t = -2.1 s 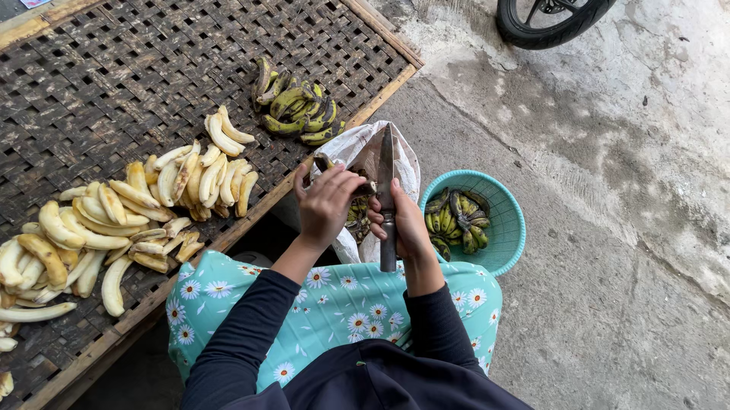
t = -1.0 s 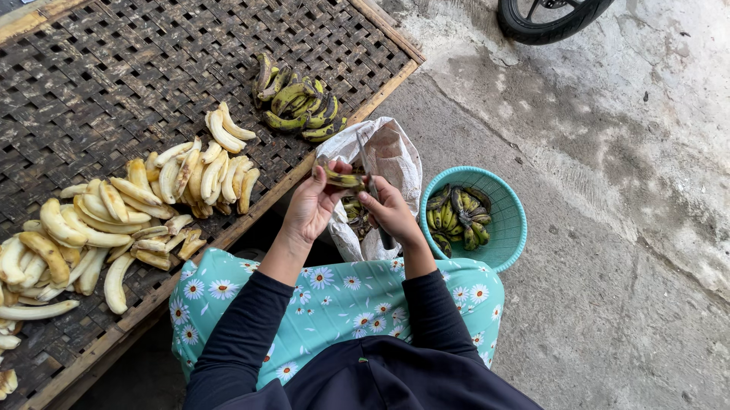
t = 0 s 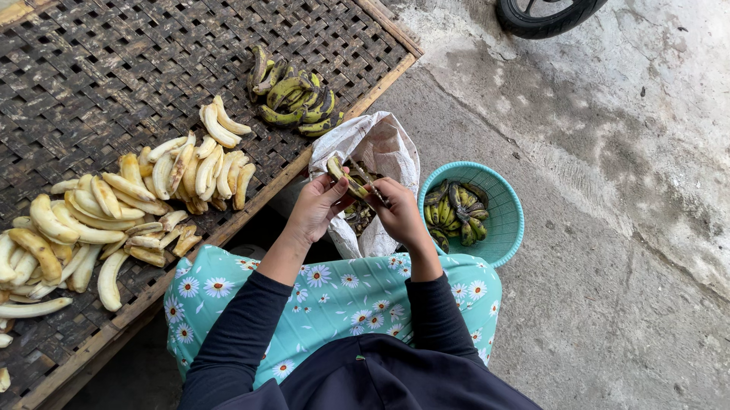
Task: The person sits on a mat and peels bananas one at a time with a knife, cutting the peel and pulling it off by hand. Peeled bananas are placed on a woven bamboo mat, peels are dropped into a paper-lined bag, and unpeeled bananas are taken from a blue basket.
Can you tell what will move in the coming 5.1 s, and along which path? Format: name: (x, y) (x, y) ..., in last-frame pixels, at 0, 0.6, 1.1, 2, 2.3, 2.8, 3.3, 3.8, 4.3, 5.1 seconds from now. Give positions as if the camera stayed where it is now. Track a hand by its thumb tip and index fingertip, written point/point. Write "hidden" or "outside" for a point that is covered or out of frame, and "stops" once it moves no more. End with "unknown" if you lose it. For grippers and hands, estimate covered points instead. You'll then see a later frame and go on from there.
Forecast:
kitchen knife with dark handle: (368, 184) (393, 185) (403, 181) (402, 191) (408, 186) (395, 184) (339, 201) (305, 217) (305, 214) (316, 199)
small banana: (346, 178) (353, 179) (365, 194) (324, 173) (331, 176) (355, 185) (302, 185) (282, 182) (280, 187) (312, 201)
left hand: (341, 182)/(347, 174) (346, 183)/(353, 165) (357, 190)/(362, 175) (303, 166)/(313, 157) (334, 179)/(330, 157) (356, 195)/(347, 175) (269, 157)/(290, 157) (240, 166)/(267, 157) (236, 170)/(265, 161) (282, 166)/(305, 171)
right hand: (365, 196)/(365, 189) (381, 180)/(374, 192) (382, 181)/(379, 182) (392, 181)/(392, 181) (389, 180)/(394, 173) (374, 183)/(374, 173) (340, 211)/(334, 184) (320, 232)/(310, 198) (321, 228)/(312, 198) (329, 219)/(322, 190)

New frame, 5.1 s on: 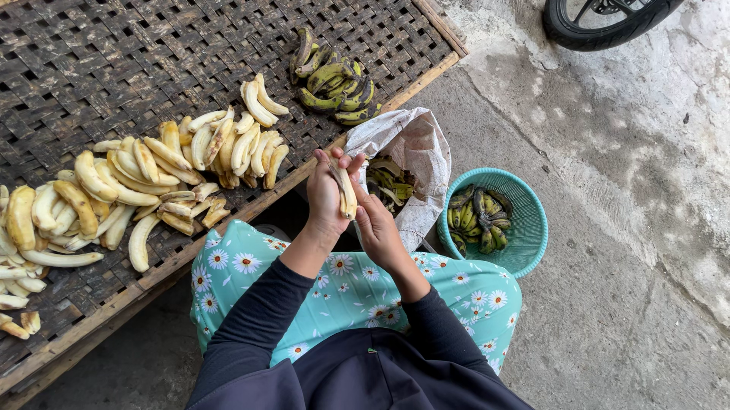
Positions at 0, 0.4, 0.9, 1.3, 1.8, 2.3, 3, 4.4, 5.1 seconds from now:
kitchen knife with dark handle: (346, 187) (357, 185) (390, 161) (426, 168) (416, 173) (421, 179) (405, 172) (366, 201) (406, 187)
small banana: (344, 188) (352, 189) (352, 176) (252, 91) (266, 97) stops
small banana: (318, 102) (318, 102) (318, 102) (318, 102) (323, 101) (361, 113) (376, 159) (362, 173) (371, 187)
left hand: (314, 151)/(336, 158) (330, 153)/(356, 157) (364, 155)/(366, 150) (267, 94)/(251, 75) (327, 123)/(324, 100) (376, 126)/(366, 111) (380, 178)/(389, 167) (353, 154)/(371, 173) (368, 165)/(383, 179)
right hand: (355, 209)/(352, 179) (361, 201)/(358, 173) (395, 188)/(406, 149) (422, 193)/(451, 158) (412, 191)/(442, 162) (418, 185)/(422, 157) (412, 177)/(397, 180) (374, 213)/(368, 180) (408, 183)/(404, 159)

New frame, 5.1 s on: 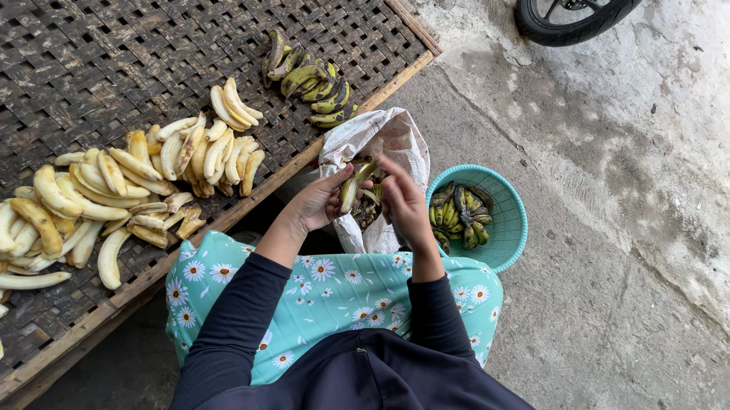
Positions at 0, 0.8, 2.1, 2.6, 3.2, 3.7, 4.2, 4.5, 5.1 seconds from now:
kitchen knife with dark handle: (386, 188) (404, 177) (406, 179) (423, 177) (389, 179) (388, 177) (395, 182) (402, 182) (418, 180)
small banana: (349, 190) (372, 183) (349, 170) (326, 164) (366, 176) (368, 191) (356, 179) (356, 176) (355, 151)
left hand: (347, 167)/(363, 180) (375, 204)/(372, 176) (350, 169)/(352, 157) (319, 149)/(312, 142) (357, 179)/(359, 167) (366, 189)/(365, 177) (355, 173)/(367, 179) (356, 178)/(362, 178) (346, 168)/(342, 139)
right hand: (388, 184)/(382, 160) (384, 182)/(382, 178) (386, 178)/(383, 176) (407, 171)/(406, 167) (369, 189)/(370, 178) (376, 185)/(376, 182) (372, 183)/(372, 182) (380, 179)/(381, 176) (403, 175)/(397, 164)

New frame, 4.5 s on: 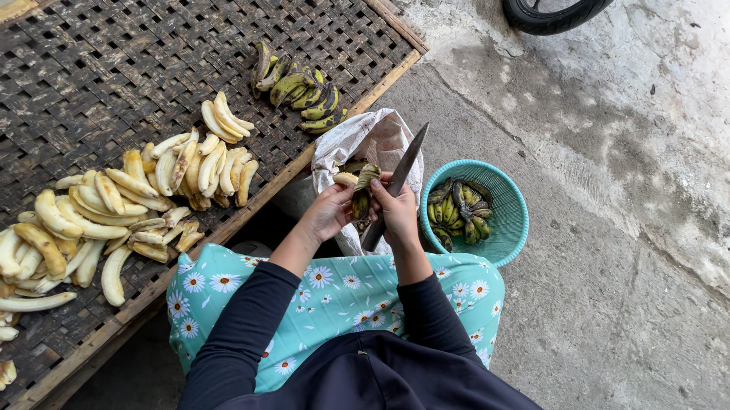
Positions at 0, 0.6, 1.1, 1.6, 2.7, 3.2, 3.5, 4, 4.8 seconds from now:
kitchen knife with dark handle: (397, 182) (413, 179) (388, 186) (307, 219) (312, 195) (323, 190) (329, 186) (361, 179) (404, 172)
small banana: (351, 180) (349, 155) (325, 171) (286, 181) (296, 189) (310, 200) (319, 203) (335, 181) (307, 149)
left hand: (351, 182)/(358, 182) (339, 172)/(334, 144) (310, 158)/(297, 129) (255, 154)/(270, 146) (271, 155)/(290, 158) (295, 163)/(307, 168) (302, 167)/(322, 166) (349, 169)/(351, 166) (313, 128)/(314, 120)
right hand: (375, 181)/(375, 177) (397, 175)/(391, 165) (371, 186)/(362, 177) (319, 233)/(314, 197) (328, 220)/(321, 189) (333, 215)/(326, 186) (335, 208)/(328, 180) (359, 194)/(369, 158) (394, 182)/(406, 161)

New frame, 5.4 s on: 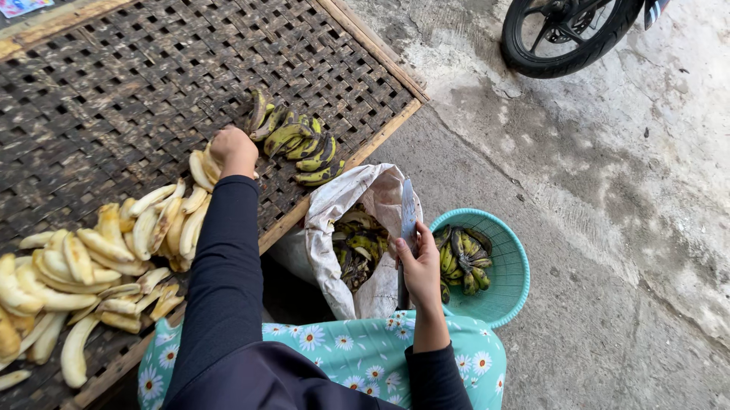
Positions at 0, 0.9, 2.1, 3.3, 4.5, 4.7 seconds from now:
kitchen knife with dark handle: (407, 228) (409, 241) (360, 231) (374, 223) stops
small dark-skinned banana: (257, 110) (256, 114) (351, 266) (362, 258) stops
green-yellow unpeeled banana: hidden (284, 105) (262, 117) stops
left hand: (242, 141)/(222, 127) (286, 111)/(263, 98) (350, 230)/(341, 210) (361, 242)/(361, 219) (364, 247)/(367, 224) (359, 246)/(365, 224)
right hand: (399, 241)/(411, 221) (393, 241)/(400, 223) (361, 253)/(373, 217) (376, 250)/(381, 234) (382, 241)/(380, 233) (380, 244)/(379, 237)

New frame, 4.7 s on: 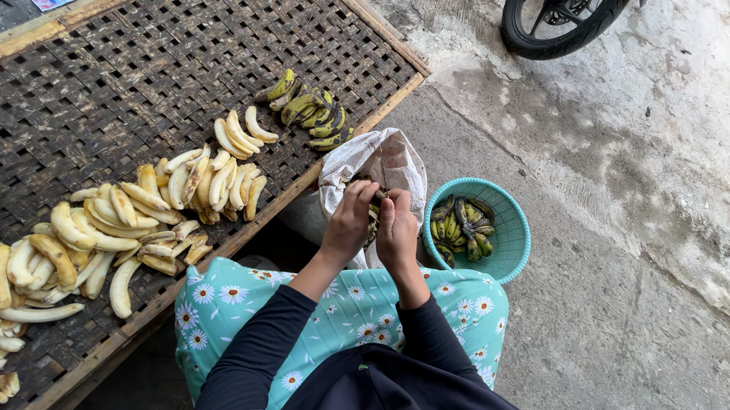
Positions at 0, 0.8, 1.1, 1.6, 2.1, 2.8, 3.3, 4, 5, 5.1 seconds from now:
kitchen knife with dark handle: (384, 184) (390, 205) (356, 212) (344, 214) (385, 202) (374, 202) (394, 192) (369, 203) (401, 193) (404, 195)
small dark-skinned banana: (370, 191) (324, 171) (337, 181) (333, 172) (351, 194) (352, 196) (355, 202) (352, 208) (371, 204) (368, 202)
left hand: (368, 207)/(374, 184) (319, 175)/(315, 158) (329, 176)/(340, 171) (329, 176)/(339, 165) (346, 191)/(363, 184) (351, 199)/(354, 194) (352, 197)/(359, 191) (355, 203)/(362, 202) (364, 219)/(370, 197) (360, 211)/(361, 188)
right hand: (388, 199)/(387, 196) (396, 194)/(389, 191) (362, 225)/(366, 186) (353, 229)/(347, 199) (388, 205)/(384, 182) (364, 204)/(366, 198) (379, 199)/(369, 205) (382, 213)/(381, 200) (388, 200)/(379, 197) (384, 198)/(378, 196)

